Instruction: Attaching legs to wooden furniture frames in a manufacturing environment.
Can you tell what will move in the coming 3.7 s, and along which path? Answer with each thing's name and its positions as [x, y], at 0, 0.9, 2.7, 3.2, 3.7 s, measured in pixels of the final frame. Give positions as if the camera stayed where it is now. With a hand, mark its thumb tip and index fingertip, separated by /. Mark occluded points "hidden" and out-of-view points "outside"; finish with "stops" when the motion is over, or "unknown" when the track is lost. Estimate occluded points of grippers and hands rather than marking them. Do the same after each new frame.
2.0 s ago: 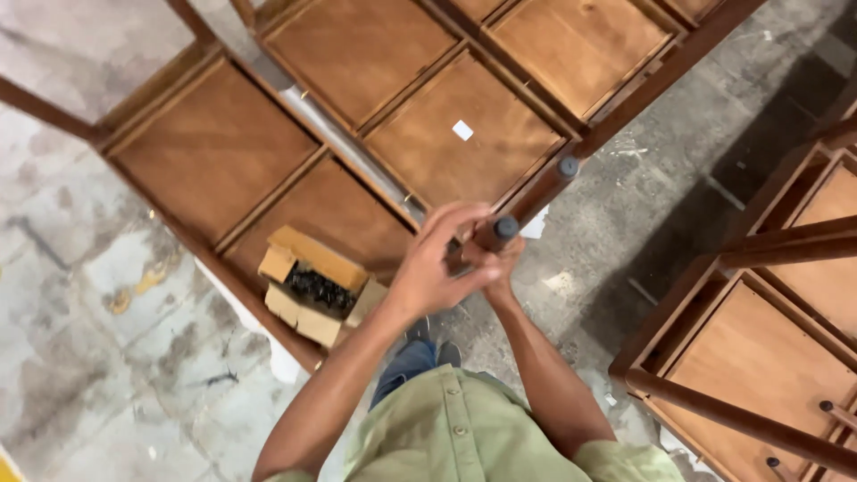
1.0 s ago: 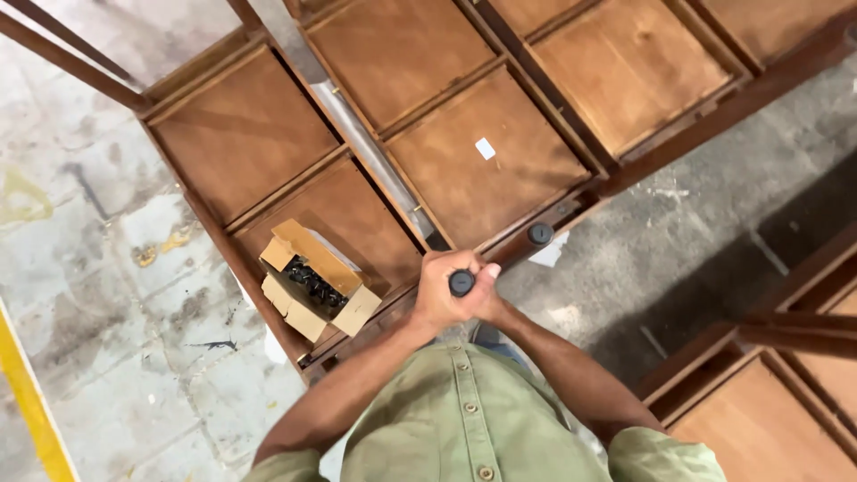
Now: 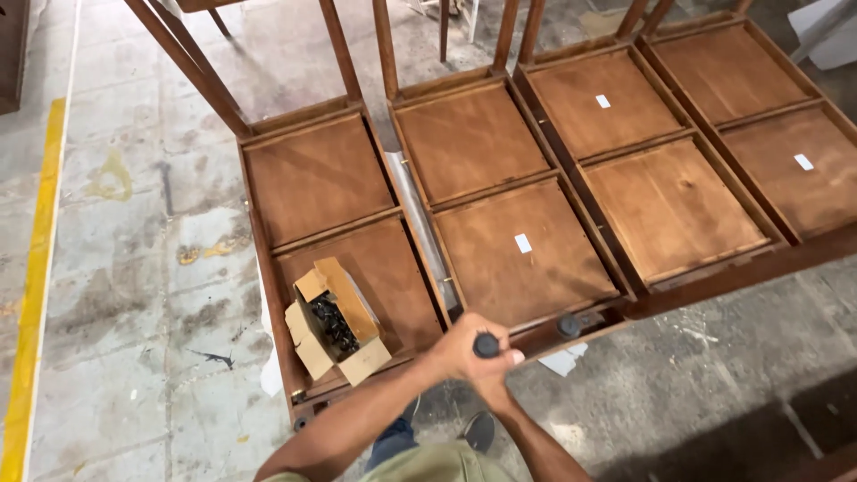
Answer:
wooden table leg with black foot cap: [486, 345] [487, 339] hidden hidden [437, 354]
left hand: [518, 363]/[492, 363] [503, 379]/[508, 364] unknown
right hand: [472, 346]/[468, 337] [446, 344]/[464, 331] [428, 378]/[427, 376] unknown

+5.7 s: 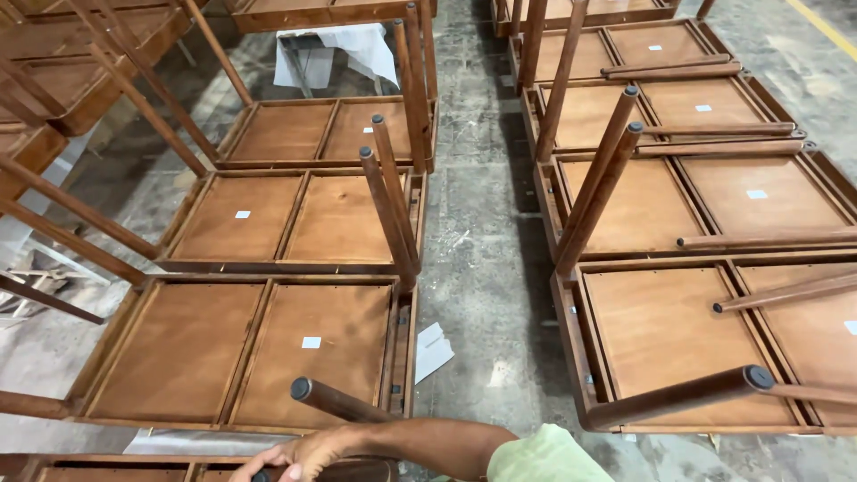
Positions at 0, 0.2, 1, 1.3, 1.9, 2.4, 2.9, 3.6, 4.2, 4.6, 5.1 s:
wooden table leg with black foot cap: [265, 475] [261, 475] outside outside outside outside outside outside [286, 481] [277, 481] outside
right hand: outside/[255, 472] outside/[261, 479] outside outside outside outside outside/[306, 467] outside/[290, 479] outside/[294, 472] outside outside/[274, 476]

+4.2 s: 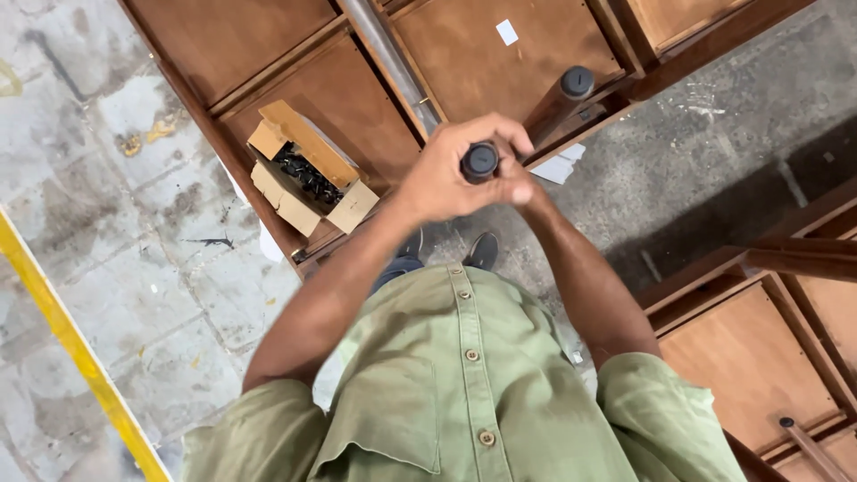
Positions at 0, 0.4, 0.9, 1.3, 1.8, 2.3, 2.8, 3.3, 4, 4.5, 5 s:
wooden table leg with black foot cap: [479, 162] [474, 154] [461, 142] [451, 143] [444, 138] [455, 153] [454, 160] [466, 178] [468, 173] [474, 161] [471, 149]
left hand: [529, 184]/[519, 147] [519, 135]/[499, 139] [504, 109]/[469, 103] [495, 157]/[492, 148] [479, 98]/[456, 97] [498, 171]/[493, 159] [489, 132]/[480, 120] [474, 194]/[478, 149] [495, 177]/[474, 141] [478, 184]/[503, 150] [501, 157]/[482, 121]
right hand: [468, 189]/[465, 151] [445, 162]/[447, 142] [452, 170]/[451, 134] [459, 158]/[444, 157] [435, 157]/[434, 146] [452, 194]/[447, 173] [435, 166]/[445, 150] [478, 199]/[453, 167] [460, 175]/[461, 178] [462, 200]/[453, 165] [454, 175]/[453, 156]

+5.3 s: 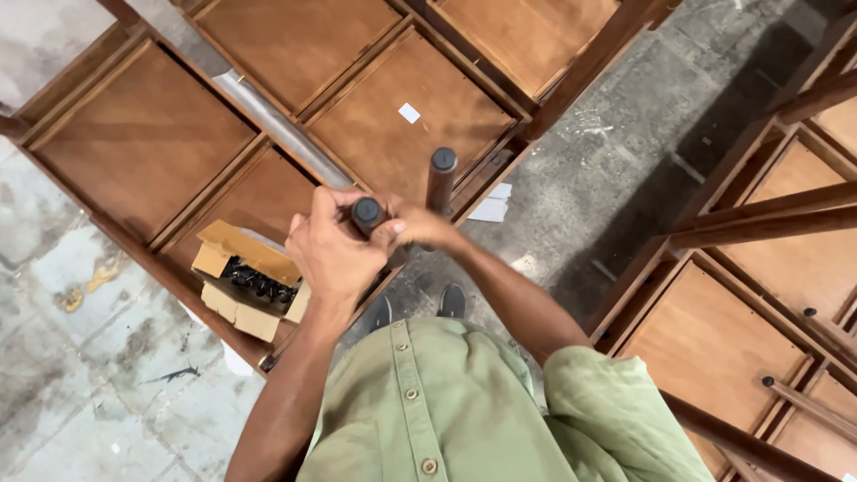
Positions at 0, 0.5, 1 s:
wooden table leg with black foot cap: [367, 216] [354, 231] [348, 230]
left hand: [400, 223]/[357, 200] [396, 241]/[390, 235] [388, 220]/[374, 199]
right hand: [373, 246]/[351, 218] [362, 262]/[357, 240] [355, 275]/[344, 230]

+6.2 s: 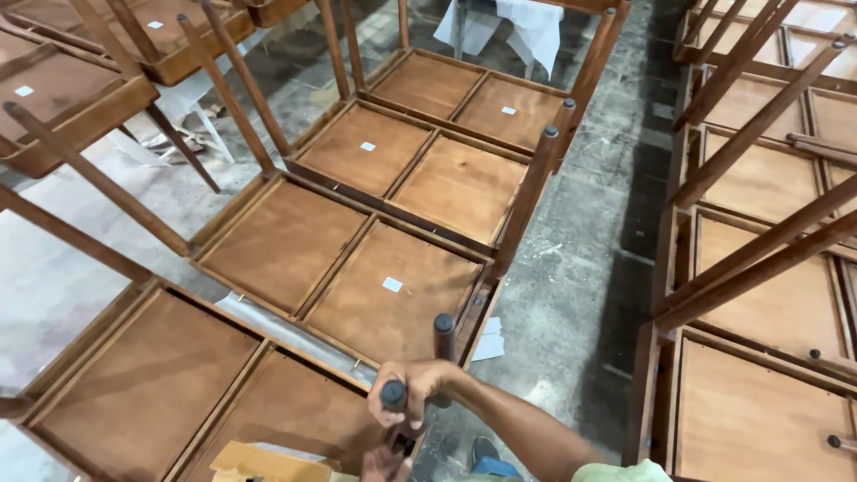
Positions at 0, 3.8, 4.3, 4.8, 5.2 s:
wooden table leg with black foot cap: [395, 400] [387, 396] [363, 391] [356, 383] [364, 422]
right hand: [425, 434]/[400, 422] [375, 439]/[375, 423] [388, 421]/[372, 406] [340, 388]/[354, 380] [394, 451]/[378, 442]

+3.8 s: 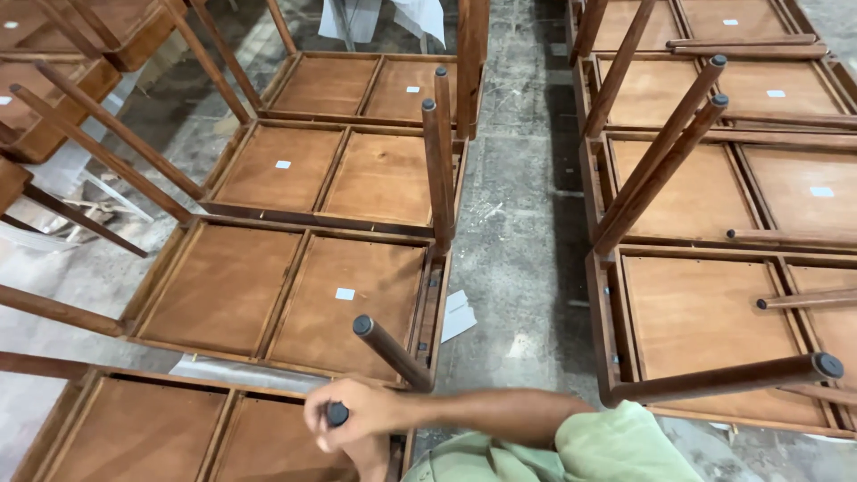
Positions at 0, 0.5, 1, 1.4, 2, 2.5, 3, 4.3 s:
wooden table leg with black foot cap: [336, 415] [323, 417] [312, 411] [328, 446] [364, 438] [355, 408] [349, 395] [344, 424]
right hand: [334, 460]/[331, 445] [349, 437]/[328, 428] [290, 423]/[302, 410] [360, 464]/[344, 461] [361, 476]/[359, 451] [326, 445]/[332, 424] [310, 434]/[316, 416] [365, 459]/[342, 450]

